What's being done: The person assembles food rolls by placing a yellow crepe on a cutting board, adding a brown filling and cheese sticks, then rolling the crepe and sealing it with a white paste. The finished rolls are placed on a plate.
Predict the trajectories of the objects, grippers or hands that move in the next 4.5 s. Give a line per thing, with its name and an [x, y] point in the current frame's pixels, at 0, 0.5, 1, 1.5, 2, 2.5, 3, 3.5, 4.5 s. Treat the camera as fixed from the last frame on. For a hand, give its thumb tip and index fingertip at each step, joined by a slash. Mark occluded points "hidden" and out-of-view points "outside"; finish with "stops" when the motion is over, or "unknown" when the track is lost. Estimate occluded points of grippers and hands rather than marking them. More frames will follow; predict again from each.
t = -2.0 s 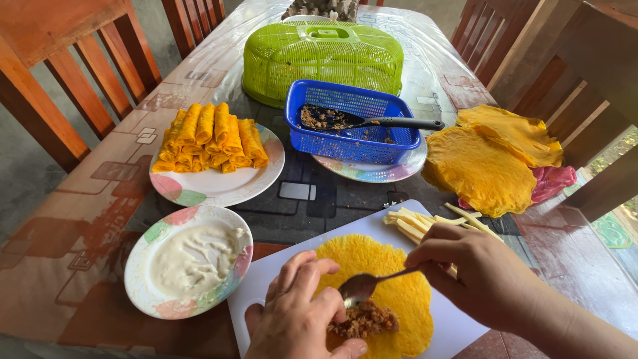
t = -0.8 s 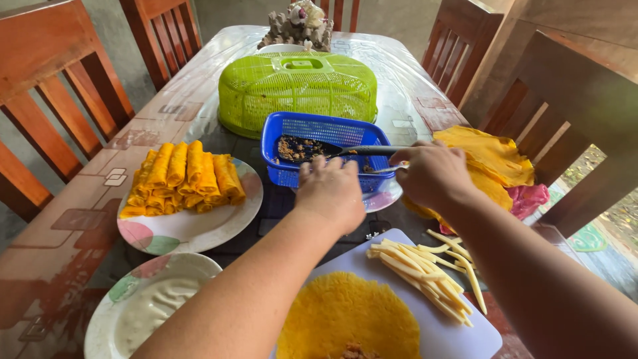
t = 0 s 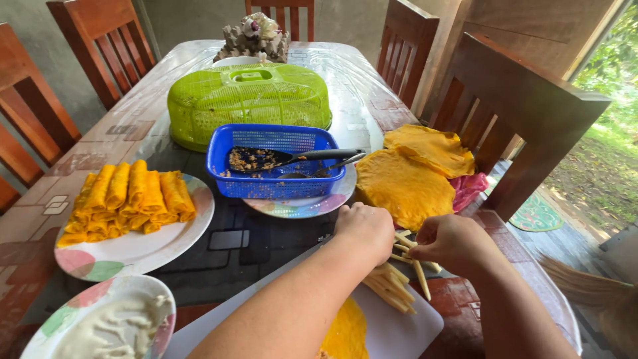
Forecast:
long cheese stick: hidden [393, 254] [375, 270] [376, 291] [379, 289] [372, 277] stops
short cheese stick: hidden hidden hidden hidden hidden [302, 341] outside outside outside
small cheese piece: hidden hidden [406, 241] [414, 241] [422, 240] [328, 346] outside outside hidden
left hand: [380, 238]/[379, 233] [376, 242]/[372, 237] [350, 240]/[349, 238] [407, 246]/[406, 248] [403, 249]/[405, 248] [284, 352]/[285, 341] outside outside outside
right hand: [409, 254]/[425, 243] [408, 252]/[406, 246] [422, 240]/[414, 234] [423, 246]/[419, 237] [430, 239]/[432, 236] [345, 348]/[345, 341] outside outside outside

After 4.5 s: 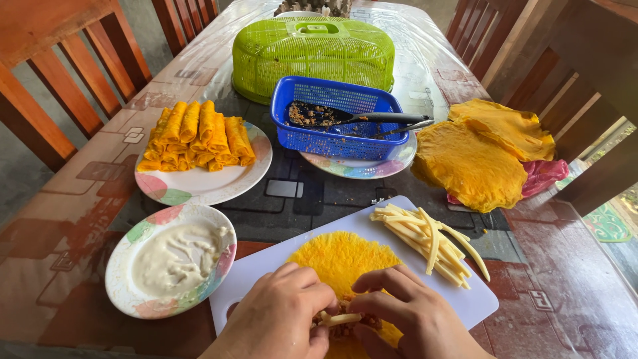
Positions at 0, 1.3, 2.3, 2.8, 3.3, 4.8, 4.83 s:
yellow crepe: [347, 294] [349, 292] [346, 280] [346, 277] [349, 275] [337, 288] [337, 287]
short cheese stick: [342, 319] [346, 315] [342, 304] hidden hidden hidden hidden
portion of brown filling: [350, 321] [350, 311] [346, 299] hidden hidden hidden hidden
left hand: [318, 332]/[324, 315] [340, 344]/[327, 337] [328, 319]/[322, 311] [320, 282]/[321, 274] [318, 267]/[321, 252] [329, 242]/[337, 235] [326, 246]/[334, 238]
right hand: [366, 334]/[356, 311] [376, 355]/[378, 341] [372, 318]/[368, 307] [357, 283]/[351, 275] [355, 269]/[346, 249] [354, 329]/[329, 310] [354, 329]/[329, 311]

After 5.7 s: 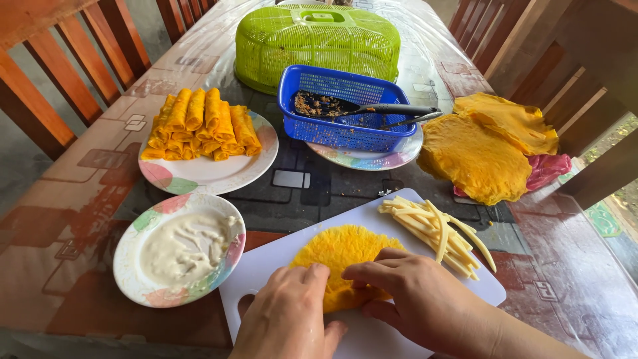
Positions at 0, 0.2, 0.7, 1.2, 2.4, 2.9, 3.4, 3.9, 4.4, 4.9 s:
yellow crepe: [347, 273] [349, 273] [350, 270] [352, 271] [356, 265] [348, 270] stops
left hand: [336, 330]/[326, 274] [333, 323]/[327, 289] [344, 316]/[345, 297] [345, 304]/[341, 288] [325, 303]/[329, 289] [298, 309]/[296, 267] [311, 324]/[306, 294] [322, 325]/[318, 288] [317, 318]/[311, 284] [320, 322]/[322, 287]
right hand: [368, 313]/[350, 279] [368, 314]/[352, 281] [366, 310]/[354, 283] [369, 303]/[363, 292] [376, 315]/[344, 284] [380, 309]/[347, 266] [382, 307]/[347, 269] [380, 308]/[343, 268] [379, 313]/[331, 285] [378, 314]/[334, 288]

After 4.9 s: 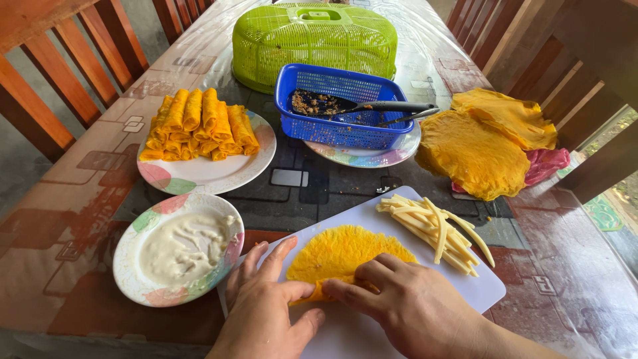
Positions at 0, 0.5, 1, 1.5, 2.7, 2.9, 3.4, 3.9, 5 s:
yellow crepe: [344, 267] [343, 267] [352, 266] [362, 260] [366, 259] [365, 257] [352, 264] [348, 264] [346, 255]
left hand: [317, 320]/[319, 285] [287, 314]/[290, 300] [306, 302]/[313, 284] [328, 291]/[338, 273] [371, 297]/[371, 286] [363, 302]/[373, 283] [328, 291]/[339, 280] [334, 321]/[342, 292] [329, 274]/[337, 272]
right hand: [375, 311]/[331, 286] [374, 314]/[328, 285] [373, 314]/[328, 285] [381, 297]/[336, 245] [415, 289]/[408, 268] [411, 279]/[405, 262] [395, 284]/[387, 271] [380, 312]/[369, 292] [371, 274]/[358, 262]

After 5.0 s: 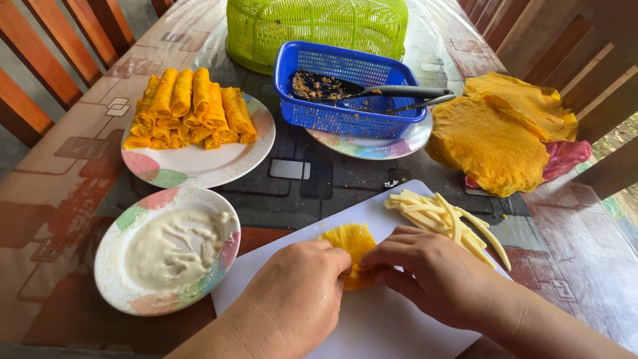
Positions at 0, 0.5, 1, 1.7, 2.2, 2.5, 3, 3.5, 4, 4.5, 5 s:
left hand: [334, 281]/[342, 279] [328, 259]/[336, 245] [337, 282]/[338, 265] [350, 285]/[355, 263] [346, 289]/[353, 264] [349, 286]/[352, 259] [350, 283]/[351, 259] [352, 288]/[355, 269] stops
right hand: [379, 280]/[365, 266] [375, 258]/[373, 252] [378, 275]/[367, 251] [376, 295]/[362, 275] [417, 282]/[387, 251] [415, 274]/[387, 256] [417, 271]/[386, 252] [414, 282]/[394, 264] [391, 283]/[380, 271] stops

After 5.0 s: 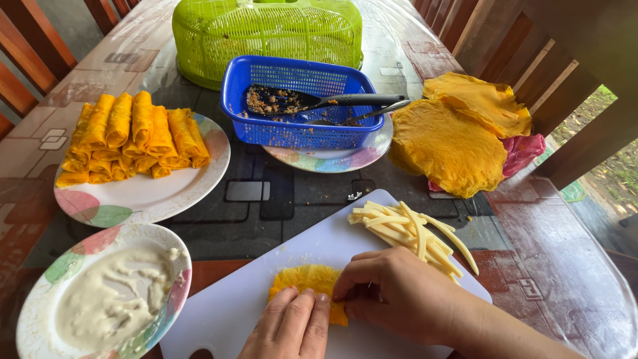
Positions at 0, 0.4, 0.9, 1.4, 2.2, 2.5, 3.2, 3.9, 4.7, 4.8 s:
yellow crepe: [309, 294] [311, 294] [313, 303] [315, 302] [318, 300] [317, 301] [315, 311] [317, 295] stops
left hand: [318, 319]/[321, 296] [318, 321]/[321, 296] [318, 333]/[330, 290] [336, 328]/[336, 298] [328, 323]/[328, 300] [328, 323]/[328, 300] [328, 324]/[327, 306] [327, 317]/[326, 300] [324, 330]/[324, 299] [324, 332]/[323, 300]
right hand: [351, 310]/[340, 300] [369, 298]/[341, 281] [273, 290]/[228, 276] [173, 312]/[125, 331] [321, 272]/[283, 279] [322, 275]/[282, 279] [199, 285]/[140, 301] [442, 81]/[417, 61] [357, 286]/[311, 279] [354, 291]/[305, 280]

